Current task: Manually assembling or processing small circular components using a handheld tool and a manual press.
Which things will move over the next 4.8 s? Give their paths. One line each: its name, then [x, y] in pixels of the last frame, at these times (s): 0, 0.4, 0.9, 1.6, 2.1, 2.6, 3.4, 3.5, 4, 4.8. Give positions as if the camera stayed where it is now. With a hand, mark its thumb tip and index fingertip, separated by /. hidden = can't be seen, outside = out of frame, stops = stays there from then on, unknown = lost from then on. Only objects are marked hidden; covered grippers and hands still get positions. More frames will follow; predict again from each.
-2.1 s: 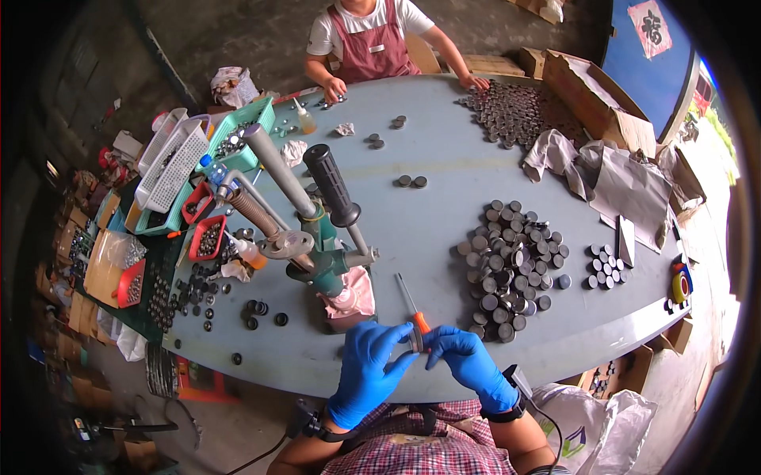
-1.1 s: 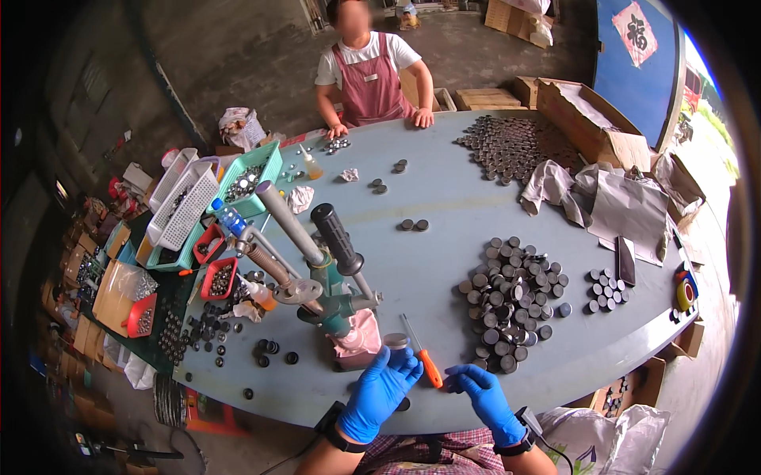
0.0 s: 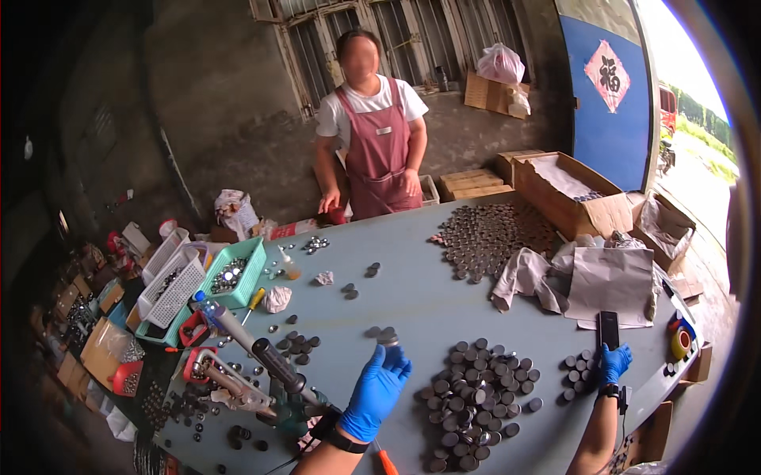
dark round disc: [388, 340] [392, 337] [387, 332] [358, 270] [371, 438] hidden hidden hidden hidden hidden
dark round disc: hidden hidden hidden hidden hidden hidden [373, 457] [369, 460] [363, 461] [370, 473]
left hand: [372, 349]/[390, 343] [376, 348]/[394, 340] [374, 343]/[393, 337] [371, 277]/[357, 274] [373, 445]/[374, 432] outside/[373, 472] [368, 470]/[362, 447] [368, 474]/[360, 451] [366, 472]/[353, 452] outside/[372, 464]
right hand: [605, 341]/[625, 344] [598, 325]/[617, 333] [600, 333]/[619, 333] [606, 353]/[625, 345] [612, 345]/[631, 335] [417, 395]/[423, 390] [376, 453]/[369, 439] [377, 461]/[367, 444] outside outside/[377, 467]

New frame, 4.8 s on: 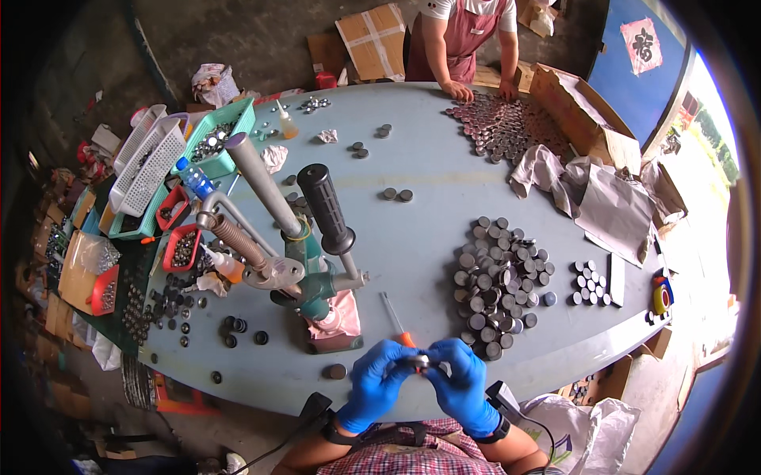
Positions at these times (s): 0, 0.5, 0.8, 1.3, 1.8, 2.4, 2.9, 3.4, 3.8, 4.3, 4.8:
press lever with black grip: [326, 211] [326, 211] [326, 211] [326, 211] [326, 211] [326, 211] [326, 211] [326, 211] [326, 211] [354, 304] [359, 341]
dark round disc: [419, 362] [418, 213] stops
dark round disc: hidden hidden hidden [429, 348] [424, 348] [388, 328] [423, 360] [416, 374] [311, 331] stops
left hand: [414, 366]/[413, 351] [388, 346]/[381, 319] [410, 349]/[411, 328] [421, 361]/[422, 335] [418, 362]/[413, 335] [374, 337]/[405, 335] [417, 372]/[414, 348] [411, 389]/[408, 361] [327, 338]/[312, 325] [334, 327]/[318, 320] [330, 331]/[321, 324]
right hand: [418, 368]/[423, 354] [427, 248]/[438, 240] [453, 294]/[456, 283] [448, 351]/[437, 358] [446, 347]/[425, 355] [444, 355]/[421, 367] [439, 358]/[413, 351] [422, 365]/[408, 347] [381, 278]/[388, 230] [382, 245]/[331, 308] [377, 311]/[348, 341]

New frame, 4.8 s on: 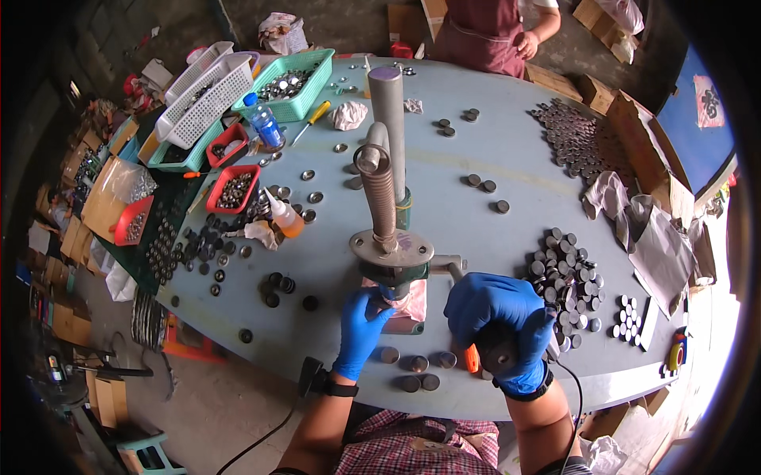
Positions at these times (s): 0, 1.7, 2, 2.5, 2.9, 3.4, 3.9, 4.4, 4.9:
press lever with black grip: [495, 342] [476, 188] stops
dark round disc: [377, 306] [471, 369] [470, 369] [472, 366] [473, 366] [469, 364] [443, 335] [462, 358] [464, 357]
left hand: [392, 308]/[384, 299] [464, 384]/[466, 354] [464, 386]/[465, 356] [464, 382]/[473, 352] [462, 382]/[470, 351] [462, 381]/[463, 348] [425, 342]/[449, 335] [462, 375]/[455, 343] [454, 371]/[461, 344]
right hand: [554, 317]/[466, 337] [474, 411]/[468, 419] [480, 381]/[479, 356] [479, 381]/[480, 360] [488, 392]/[473, 388] [484, 397]/[478, 404] [473, 401]/[463, 407] [485, 381]/[471, 372] [476, 381]/[466, 383]

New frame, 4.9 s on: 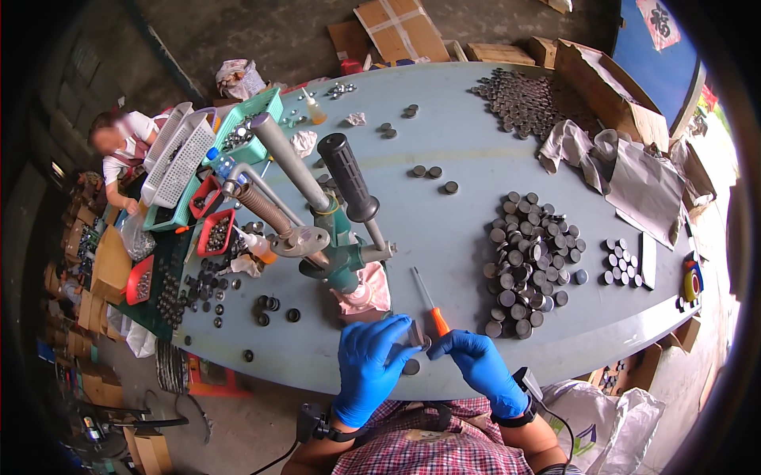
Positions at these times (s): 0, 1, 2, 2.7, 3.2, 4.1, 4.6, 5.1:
dark round disc: hidden hidden [439, 315] [429, 354] hidden hidden hidden hidden
dark round disc: hidden hidden hidden hidden [447, 319] [440, 330] [415, 314] [437, 333]
left hand: [414, 349]/[406, 321] [428, 342]/[422, 321] [435, 332]/[433, 300] [407, 347]/[405, 326] [445, 336]/[439, 303] [441, 349]/[432, 315] [394, 319]/[426, 315] [436, 348]/[420, 326]
right hand: [446, 357]/[433, 360] [487, 264]/[486, 258] [454, 332]/[447, 314] [490, 273]/[499, 267] [447, 331]/[444, 310] [475, 351]/[456, 345] [462, 348]/[446, 341] [450, 329]/[428, 331]

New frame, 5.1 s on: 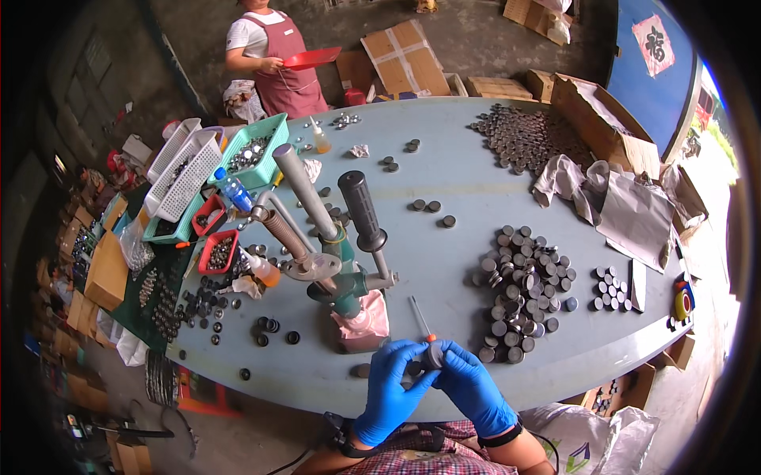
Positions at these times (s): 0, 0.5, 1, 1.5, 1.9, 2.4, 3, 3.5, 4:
press lever with black grip: [363, 213] [363, 213] [363, 213] [392, 286] [394, 316] [383, 334] [378, 343] [362, 211] [362, 211]
dark round disc: [435, 355] [429, 362] [354, 323] [352, 326] [353, 325] [352, 327] [351, 328] [387, 362] [432, 371]
left hand: [434, 369]/[420, 348] [432, 374]/[422, 347] [362, 332]/[348, 322] [365, 326]/[354, 319] [364, 327]/[354, 321] [364, 325]/[355, 319] [364, 325]/[355, 319] [391, 369]/[379, 352] [423, 387]/[422, 359]
right hand: [447, 351]/[426, 353] [435, 357]/[423, 350] [402, 210]/[395, 190] [424, 235]/[377, 284] [412, 269]/[381, 313] [405, 290]/[384, 326] [401, 311]/[388, 337] [419, 346]/[412, 332] [433, 383]/[429, 354]

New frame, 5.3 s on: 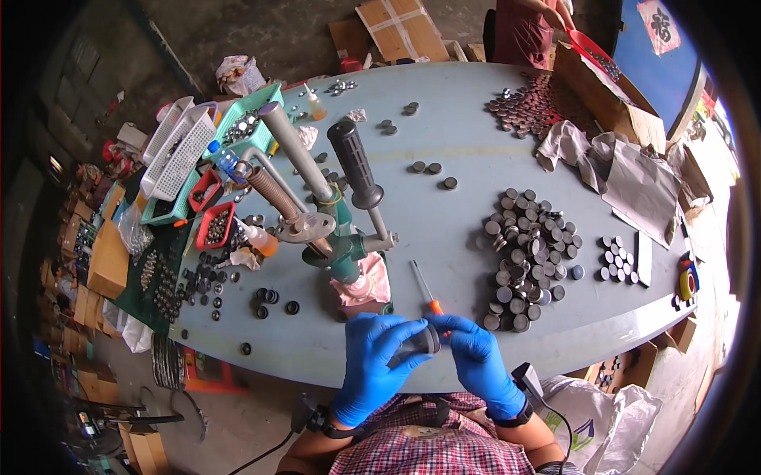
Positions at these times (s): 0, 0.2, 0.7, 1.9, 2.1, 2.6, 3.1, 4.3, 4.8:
dark round disc: hidden hidden hidden [442, 316] [457, 343] [446, 336] [435, 300] [435, 185] [435, 185]
dark round disc: hidden hidden hidden hidden hidden hidden hidden [454, 318] [430, 339]
left hand: [425, 356]/[420, 325] [416, 348]/[407, 318] [345, 301]/[335, 292] [441, 335]/[436, 302] [451, 354]/[450, 320] [445, 349]/[438, 323] [435, 327]/[431, 297] [453, 336]/[445, 305] [428, 344]/[430, 321]
right hand: [448, 343]/[436, 329] [446, 355]/[429, 355] [412, 338]/[405, 318] [459, 313]/[448, 293] [465, 330]/[455, 305] [471, 349]/[460, 347] [439, 314]/[440, 295] [470, 346]/[462, 350] [435, 332]/[437, 318]

